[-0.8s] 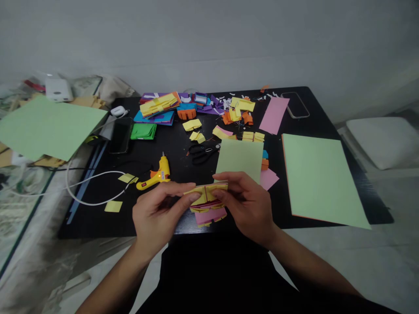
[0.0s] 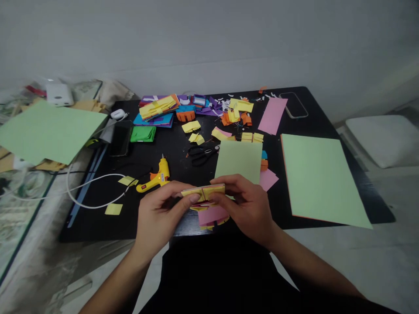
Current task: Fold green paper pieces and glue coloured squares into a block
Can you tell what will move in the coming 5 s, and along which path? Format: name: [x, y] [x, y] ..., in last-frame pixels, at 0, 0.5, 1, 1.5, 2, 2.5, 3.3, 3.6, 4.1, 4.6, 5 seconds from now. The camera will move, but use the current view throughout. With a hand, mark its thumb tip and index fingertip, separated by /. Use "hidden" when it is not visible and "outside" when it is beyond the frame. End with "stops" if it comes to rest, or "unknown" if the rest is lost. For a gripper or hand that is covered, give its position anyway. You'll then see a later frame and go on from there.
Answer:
multicoloured folded paper block with green backing: [208, 204] [209, 206] [200, 202] [203, 203] [200, 203] [200, 203] [201, 202] [202, 202] [202, 202] [203, 203] [203, 209]
left hand: [197, 194]/[198, 191] [195, 190]/[192, 189] [187, 195]/[183, 188] [202, 216]/[208, 192] [202, 218]/[203, 191] [207, 221]/[204, 190] [203, 222]/[202, 195] [204, 224]/[202, 196] [205, 228]/[202, 196] [207, 228]/[204, 195] [209, 231]/[204, 201]
right hand: [208, 195]/[210, 185] [208, 188]/[209, 189] [205, 180]/[206, 181] [203, 217]/[198, 208] [207, 216]/[201, 203] [196, 229]/[200, 193] [205, 212]/[198, 189] [204, 213]/[199, 189] [204, 213]/[200, 190] [196, 227]/[200, 193] [215, 209]/[214, 182]

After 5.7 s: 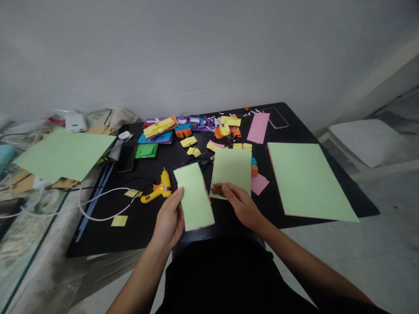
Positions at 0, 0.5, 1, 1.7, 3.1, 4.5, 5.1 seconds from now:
multicoloured folded paper block with green backing: [194, 197] [199, 195] [190, 209] [207, 218] [200, 216] [205, 214] [205, 211]
left hand: [184, 187]/[191, 186] [197, 191]/[200, 185] [192, 200]/[189, 201] [207, 233]/[206, 203] [177, 216]/[180, 195] [192, 231]/[180, 196] [191, 226]/[193, 198]
right hand: [222, 185]/[212, 187] [206, 195]/[209, 191] [212, 194]/[205, 182] [218, 225]/[200, 201] [215, 232]/[212, 219] [228, 223]/[222, 217] [225, 215]/[223, 214]

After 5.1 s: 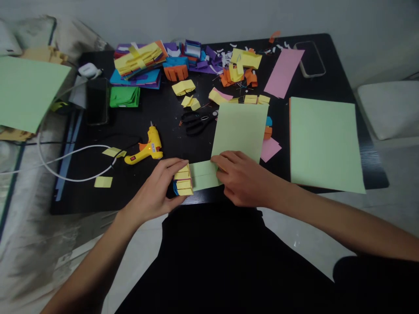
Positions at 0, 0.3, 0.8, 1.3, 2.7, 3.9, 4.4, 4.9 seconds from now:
left hand: [186, 191]/[188, 162] [187, 192]/[174, 158] [182, 192]/[197, 175] [182, 192]/[186, 184] [181, 186]/[180, 187] [182, 183]/[183, 170] [183, 182]/[183, 169] [173, 179]/[172, 154]
right hand: [225, 181]/[222, 180] [230, 179]/[229, 182] [224, 174]/[220, 174] [221, 177]/[218, 174] [220, 181]/[210, 174] [217, 178]/[212, 166] [209, 185]/[212, 166] [224, 192]/[228, 140]

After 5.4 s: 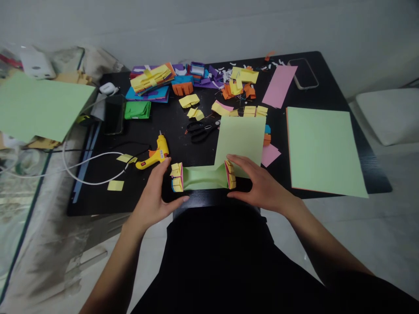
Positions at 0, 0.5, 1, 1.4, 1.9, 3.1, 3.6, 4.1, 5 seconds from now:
multicoloured folded paper block with green backing: [204, 177] [201, 177] [201, 178] [201, 178] [203, 180] [208, 183] [208, 182] [207, 184] [212, 197]
left hand: [187, 195]/[172, 158] [178, 186]/[169, 160] [179, 188]/[170, 162] [186, 190]/[175, 159] [192, 190]/[192, 160] [209, 195]/[204, 166] [210, 194]/[206, 164] [211, 196]/[209, 169] [199, 205]/[210, 193]
right hand: [228, 192]/[224, 156] [228, 188]/[223, 157] [227, 189]/[222, 158] [215, 185]/[218, 151] [209, 186]/[204, 157] [221, 190]/[203, 163] [208, 194]/[208, 158] [209, 190]/[204, 167] [246, 153]/[232, 151]

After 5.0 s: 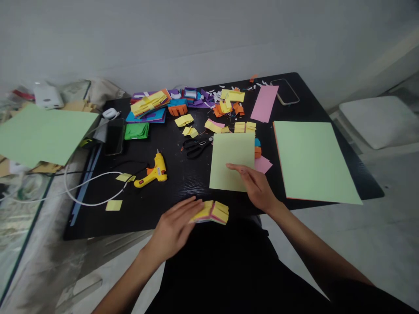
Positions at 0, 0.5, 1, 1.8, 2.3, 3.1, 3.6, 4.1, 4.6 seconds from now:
multicoloured folded paper block with green backing: [209, 212] [197, 183] [209, 184] [208, 131] [206, 134] stops
small light green paper sheet: [232, 161] [232, 161] [232, 161] [235, 164] [216, 154] [200, 179] [204, 184] stops
left hand: [196, 221]/[207, 209] [196, 185]/[199, 178] [213, 192]/[210, 179] [205, 138]/[214, 128] [194, 140]/[200, 145] [204, 156]/[209, 150] [211, 156]/[211, 157] [210, 155]/[210, 163] [209, 156]/[209, 161]
right hand: [238, 168]/[226, 165] [214, 176]/[208, 169] [216, 175]/[220, 184] [251, 156]/[254, 148] [232, 138]/[232, 137] [205, 173]/[213, 168] [213, 154]/[211, 146] [211, 156]/[210, 149] [211, 157]/[208, 152]

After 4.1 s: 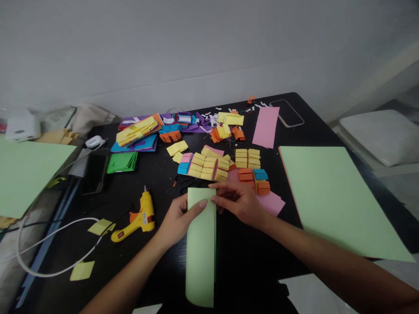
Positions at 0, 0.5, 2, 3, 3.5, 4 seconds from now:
small light green paper sheet: [201, 245] [199, 244] [203, 246] [198, 253] stops
right hand: [209, 201]/[207, 189] [209, 202]/[206, 192] [210, 201]/[206, 193] [211, 200]/[210, 194] [211, 203]/[210, 197] [211, 204]/[211, 198]

